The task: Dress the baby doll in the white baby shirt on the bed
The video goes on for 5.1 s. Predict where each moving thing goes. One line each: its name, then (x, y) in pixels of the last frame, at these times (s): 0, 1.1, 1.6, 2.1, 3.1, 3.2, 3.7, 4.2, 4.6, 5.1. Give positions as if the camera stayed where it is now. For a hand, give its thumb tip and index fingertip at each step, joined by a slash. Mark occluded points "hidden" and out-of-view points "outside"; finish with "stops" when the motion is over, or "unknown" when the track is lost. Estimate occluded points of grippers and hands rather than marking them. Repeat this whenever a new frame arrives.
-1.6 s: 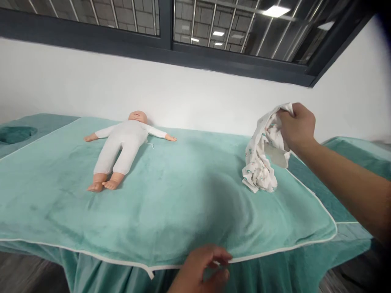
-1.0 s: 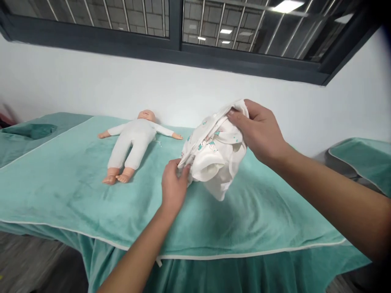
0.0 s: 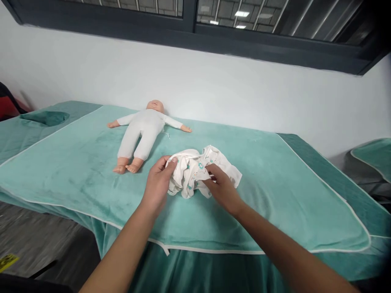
white baby shirt: (205, 167) (195, 169) (196, 169) (196, 169) (196, 170) (195, 170) (201, 167) (189, 184) (216, 176) (212, 176)
patterned baby pants: (194, 175) (279, 191) (273, 193) (287, 190) (278, 192) (279, 192) (295, 197) stops
left hand: (178, 158)/(180, 163) (168, 165)/(158, 158) (169, 168)/(161, 159) (168, 166)/(164, 161) (166, 169)/(163, 168) (162, 169)/(161, 168) (178, 156)/(179, 152) (169, 154)/(167, 154) (217, 192)/(205, 168) (185, 172)/(191, 165)
right hand: (204, 176)/(204, 178) (291, 183)/(291, 184) (256, 186)/(265, 167) (282, 178)/(284, 172) (271, 190)/(272, 181) (274, 189)/(277, 177) (232, 168)/(234, 152) (209, 154)/(207, 157) (227, 151)/(223, 152) (243, 154)/(234, 148)

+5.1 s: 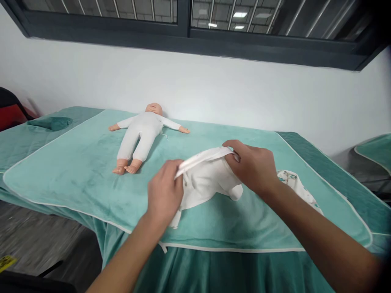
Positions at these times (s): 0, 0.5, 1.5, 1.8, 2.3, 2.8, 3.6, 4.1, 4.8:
white baby shirt: (205, 175) (205, 162) (201, 177) (201, 175) (203, 164) (204, 164) (203, 168) stops
left hand: (178, 171)/(184, 165) (162, 145)/(169, 139) (192, 169)/(193, 163) (192, 156)/(185, 147) (199, 148)/(192, 139) (196, 146)/(190, 139) (199, 150)/(194, 144) (199, 150)/(195, 144) (199, 154)/(194, 147)
right hand: (234, 153)/(226, 148) (257, 143)/(242, 139) (207, 165)/(209, 159) (213, 160)/(214, 148) (210, 149)/(216, 141) (211, 149)/(217, 142) (202, 152)/(206, 145) (202, 152)/(206, 145) (203, 158)/(207, 150)

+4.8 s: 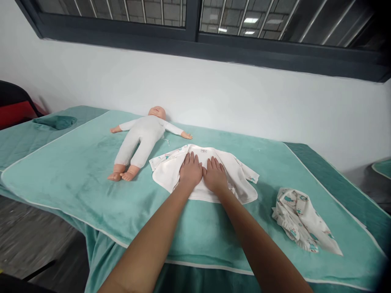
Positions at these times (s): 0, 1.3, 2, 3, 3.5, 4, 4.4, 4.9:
left hand: (200, 163)/(196, 155) (203, 178)/(200, 168) (203, 178)/(201, 168) (203, 177)/(201, 168) (203, 177)/(201, 169) (202, 177)/(201, 169) (202, 178)/(202, 171) (157, 171)/(161, 161)
right hand: (204, 168)/(209, 160) (243, 175)/(244, 169) (251, 173)/(257, 173) (257, 164)/(262, 164) (260, 162)/(261, 156) (260, 161)/(261, 155) (238, 165)/(239, 159) (222, 164)/(223, 155)

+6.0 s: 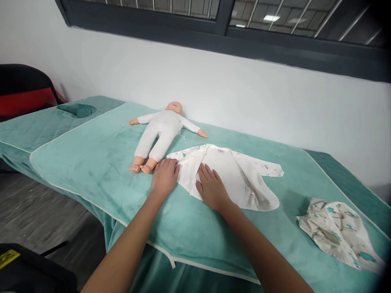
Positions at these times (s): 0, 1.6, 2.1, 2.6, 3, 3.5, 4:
white baby shirt: (223, 176) (218, 179) (218, 179) (218, 179) (218, 179) (218, 179) (192, 171)
baby doll: (165, 128) (165, 128) (161, 128) (182, 132) (232, 161) (235, 168) (234, 171)
left hand: (178, 166)/(178, 163) (150, 148)/(145, 140) (153, 122)/(159, 129) (170, 128)/(172, 128) (228, 159)/(224, 151) (226, 164)/(222, 158) (220, 166)/(221, 160)
right hand: (197, 181)/(198, 168) (172, 135)/(178, 127) unknown

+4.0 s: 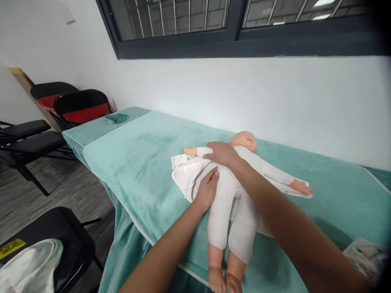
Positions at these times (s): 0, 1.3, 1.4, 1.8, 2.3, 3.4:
white baby shirt: (193, 174) (202, 176) (203, 176) (205, 175) (205, 166) (222, 168)
left hand: (217, 172)/(221, 166) (214, 149)/(213, 154) (217, 149)/(216, 155) (222, 150)/(221, 157) (237, 137)/(234, 145) (230, 201)/(230, 195)
right hand: (206, 154)/(209, 151) (215, 154)/(214, 156) (217, 154)/(214, 155) (244, 151)/(241, 147) (264, 159)/(264, 163) (254, 156)/(251, 155)

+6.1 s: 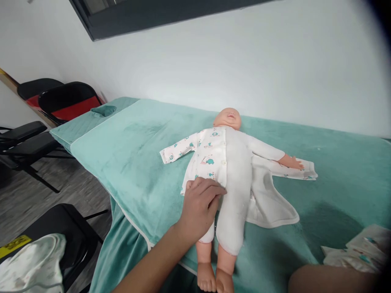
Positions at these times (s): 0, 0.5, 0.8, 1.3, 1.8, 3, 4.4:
white baby shirt: (211, 159) (210, 159) (209, 160) (205, 163) (207, 161) (210, 161) (212, 150)
left hand: (215, 193)/(227, 194) (217, 194)/(227, 196) (186, 175)/(189, 167) (162, 142)/(165, 133) (157, 156)/(162, 142) (186, 195)/(187, 195) (256, 158)/(254, 151)

